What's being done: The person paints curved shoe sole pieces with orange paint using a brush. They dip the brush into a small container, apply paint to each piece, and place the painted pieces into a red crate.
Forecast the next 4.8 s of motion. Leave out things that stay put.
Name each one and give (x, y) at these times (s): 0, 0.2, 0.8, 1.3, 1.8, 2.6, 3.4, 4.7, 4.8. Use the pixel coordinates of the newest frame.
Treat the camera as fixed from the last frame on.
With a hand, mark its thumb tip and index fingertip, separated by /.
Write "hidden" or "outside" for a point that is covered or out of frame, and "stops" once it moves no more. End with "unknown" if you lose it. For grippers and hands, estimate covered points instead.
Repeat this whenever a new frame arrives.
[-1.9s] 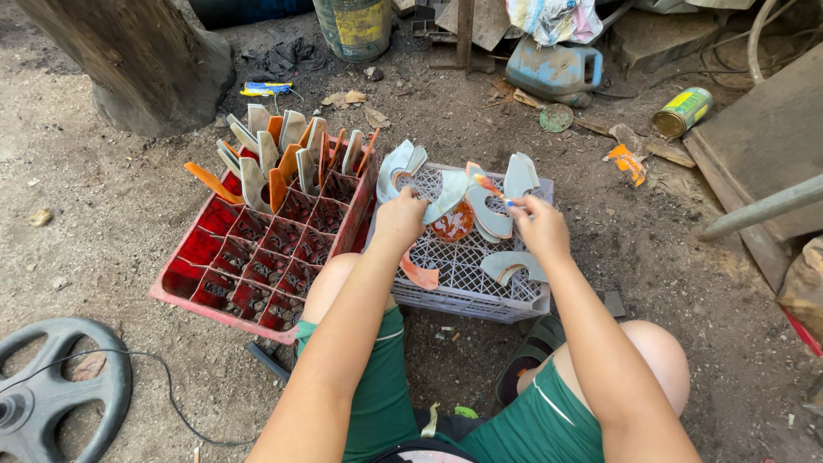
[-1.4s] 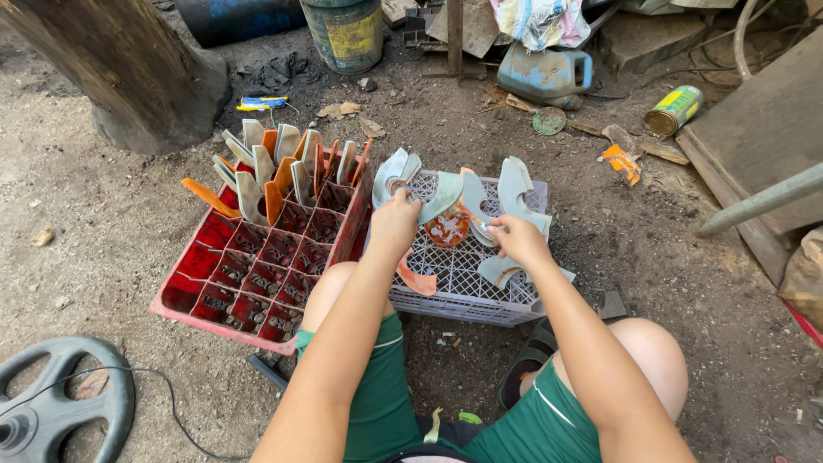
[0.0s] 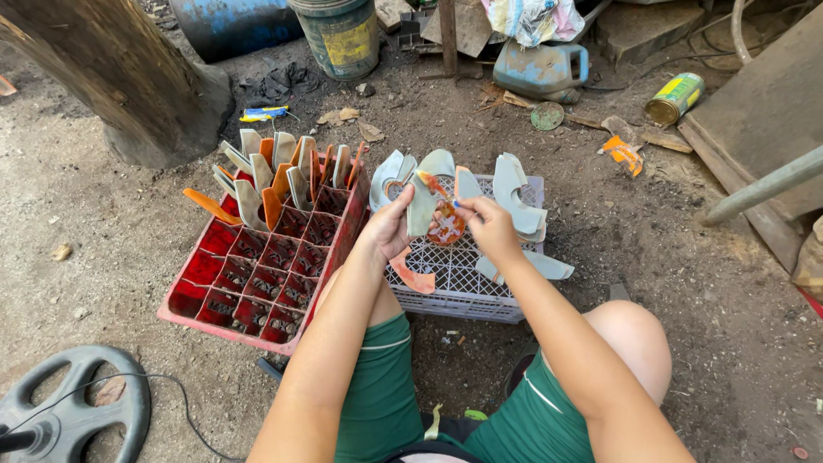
blue and white brush with orange-stained tip: (445, 194) (461, 188) (484, 169) (466, 178) (475, 175) (465, 180) (458, 231) (490, 182) (470, 191)
left hand: (410, 188)/(433, 195) (413, 190)/(433, 195) (408, 188)/(431, 192) (409, 193)/(430, 197) (404, 191)/(427, 193) (396, 185)/(421, 186) (395, 187)/(416, 189) (415, 189)/(436, 192) (414, 189)/(436, 192)
right hand: (472, 206)/(468, 199) (469, 208)/(468, 202) (483, 200)/(484, 193) (476, 199)/(477, 193) (484, 192)/(486, 182) (479, 194)/(481, 185) (471, 231)/(469, 231) (488, 203)/(493, 197) (481, 204)/(485, 196)

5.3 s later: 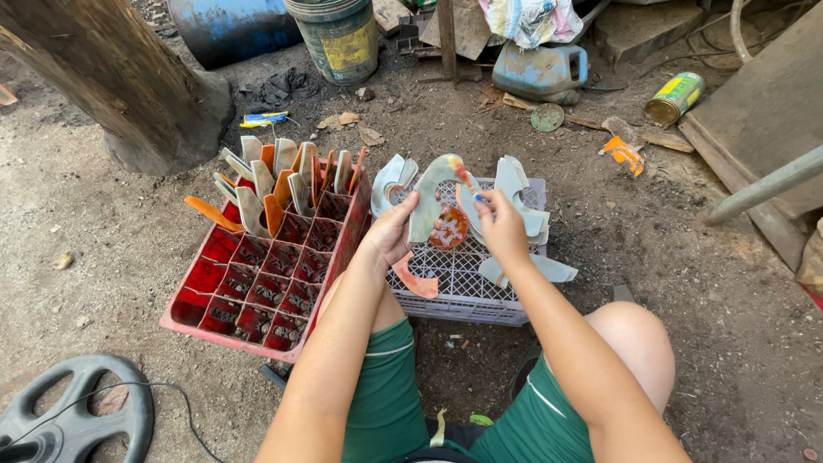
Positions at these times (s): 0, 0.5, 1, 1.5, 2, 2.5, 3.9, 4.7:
blue and white brush with orange-stained tip: (472, 188) (482, 183) (467, 188) (460, 204) (454, 235) (442, 236) (408, 242) (408, 242)
grey-green curved sole piece: (428, 195) (433, 202) (427, 197) (404, 180) (392, 183) (370, 182) (313, 180) (312, 179)
left hand: (413, 195)/(433, 201) (418, 197)/(438, 206) (413, 195)/(434, 202) (391, 183)/(412, 181) (383, 191)/(401, 182) (364, 184)/(375, 177) (311, 184)/(324, 179) (379, 215)/(376, 211)
right hand: (480, 205)/(483, 199) (485, 204)/(488, 199) (480, 209)/(483, 199) (470, 217)/(475, 209) (455, 234)/(479, 243) (438, 231)/(466, 220) (319, 159)/(325, 148) (308, 155)/(313, 144)

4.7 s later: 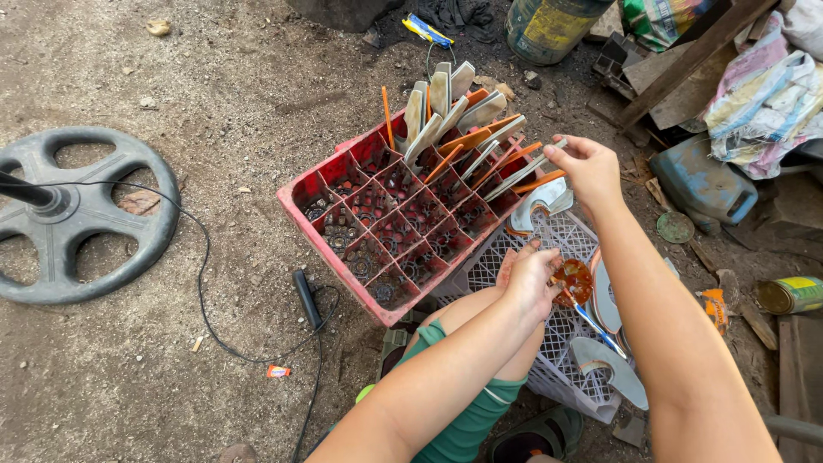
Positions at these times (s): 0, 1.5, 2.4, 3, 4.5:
grey-green curved sole piece: (525, 171) (505, 176) (505, 178) (504, 178) (467, 164)
left hand: (555, 252)/(542, 238) (554, 249)/(547, 238) (546, 248)/(538, 237) (545, 246)/(535, 235) (555, 276)/(540, 245)
right hand: (549, 151)/(555, 140) (506, 169)/(522, 149) (520, 159)/(521, 149) (523, 160)/(525, 152) (633, 353)/(642, 333)

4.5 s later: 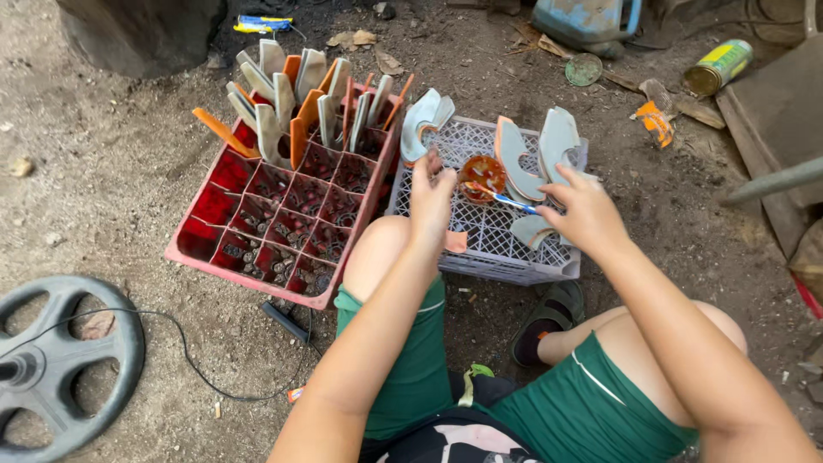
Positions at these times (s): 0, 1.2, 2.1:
blue and white brush with orange-stained tip: (504, 199) (519, 209) (567, 185)
salmon-orange curved sole piece: (453, 240) (473, 171) (513, 154)
left hand: (452, 175)/(433, 154) (462, 194)/(457, 184) (495, 170)/(485, 149)
right hand: (541, 212)/(543, 191) (536, 225)/(533, 216) (568, 205)/(572, 183)

